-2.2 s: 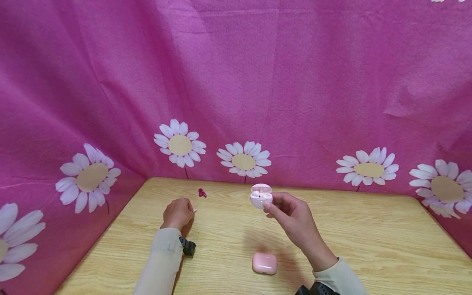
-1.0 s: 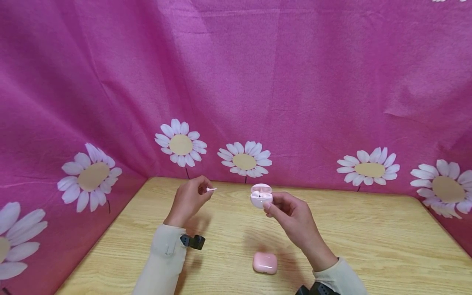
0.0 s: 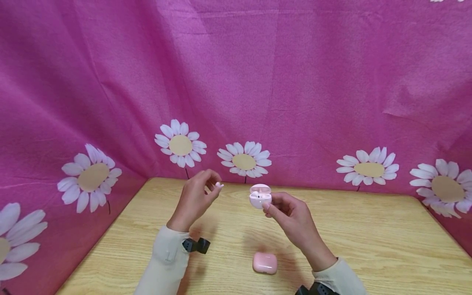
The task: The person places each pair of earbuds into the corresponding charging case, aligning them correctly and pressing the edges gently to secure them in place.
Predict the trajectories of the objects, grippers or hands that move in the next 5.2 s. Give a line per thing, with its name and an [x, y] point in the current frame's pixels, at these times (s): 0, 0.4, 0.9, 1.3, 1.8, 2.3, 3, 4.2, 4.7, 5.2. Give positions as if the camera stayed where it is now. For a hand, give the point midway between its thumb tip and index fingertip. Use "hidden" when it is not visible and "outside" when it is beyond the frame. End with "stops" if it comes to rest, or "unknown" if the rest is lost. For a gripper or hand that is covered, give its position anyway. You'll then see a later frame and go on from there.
round pale pink charging case: [260, 197] [260, 198] [260, 198] [258, 199] [256, 200] [257, 203] stops
pale pink earbud: [219, 184] [222, 183] [229, 182] [236, 184] [243, 187] [251, 193] [252, 195] [254, 198] stops
left hand: [225, 182] [229, 181] [235, 182] [240, 183] [247, 187] [255, 191] [255, 194] [258, 196] stops

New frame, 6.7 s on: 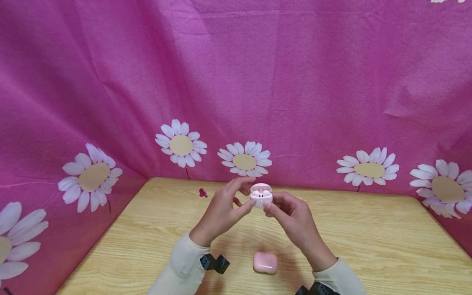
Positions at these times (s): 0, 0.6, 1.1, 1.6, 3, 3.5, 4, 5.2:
right hand: [267, 199] [271, 196] [274, 190] [273, 191] [272, 192] [272, 192] [271, 193] [272, 198]

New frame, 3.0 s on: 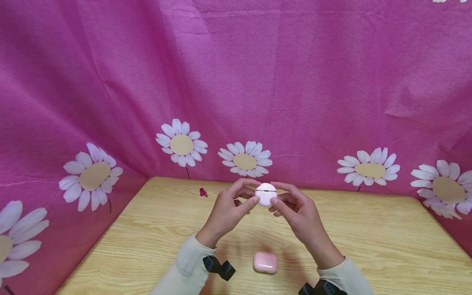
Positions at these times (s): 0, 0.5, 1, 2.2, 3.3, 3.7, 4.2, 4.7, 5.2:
round pale pink charging case: [265, 195] [265, 195] [265, 196] [265, 199] [266, 204] [266, 209] [266, 216] [265, 221] [265, 222]
left hand: [261, 190] [262, 190] [262, 191] [261, 196] [261, 201] [262, 207] [261, 213] [261, 217] [261, 219]
right hand: [272, 192] [272, 192] [272, 193] [273, 198] [274, 201] [275, 204] [275, 209] [273, 213] [274, 214]

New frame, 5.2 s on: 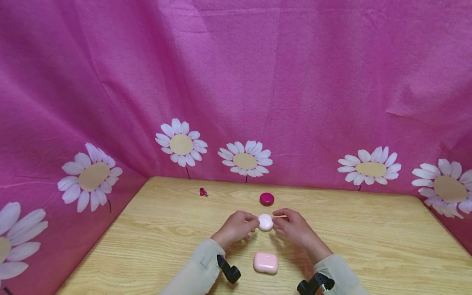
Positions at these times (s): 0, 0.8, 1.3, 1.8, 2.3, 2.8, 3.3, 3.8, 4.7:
left hand: [262, 219] [262, 218] [260, 216] [256, 206] [259, 195] [261, 194] [262, 193] [261, 192] [262, 189]
right hand: [274, 214] [275, 214] [276, 214] [281, 208] [279, 194] [277, 190] stops

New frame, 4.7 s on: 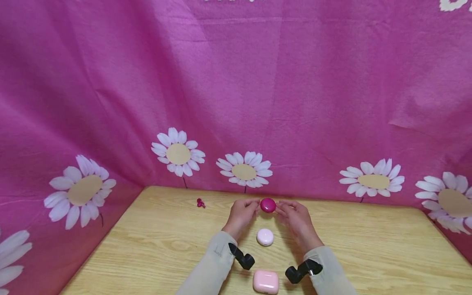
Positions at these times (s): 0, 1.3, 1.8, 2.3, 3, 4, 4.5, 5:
round magenta charging case: [268, 206] [270, 187] stops
left hand: [261, 199] [265, 184] [265, 181] stops
right hand: [280, 201] [283, 185] [281, 184] [277, 183] stops

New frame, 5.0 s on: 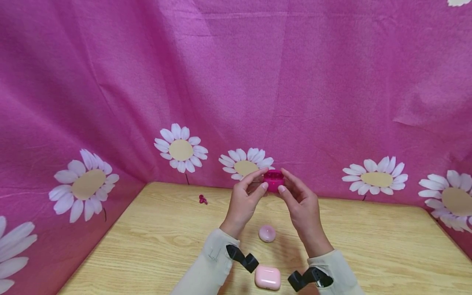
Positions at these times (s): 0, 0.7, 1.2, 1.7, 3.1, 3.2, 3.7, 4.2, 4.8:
left hand: [269, 176] [269, 175] [269, 176] [270, 176] [216, 184] [214, 187] [209, 196] [208, 199] [209, 200]

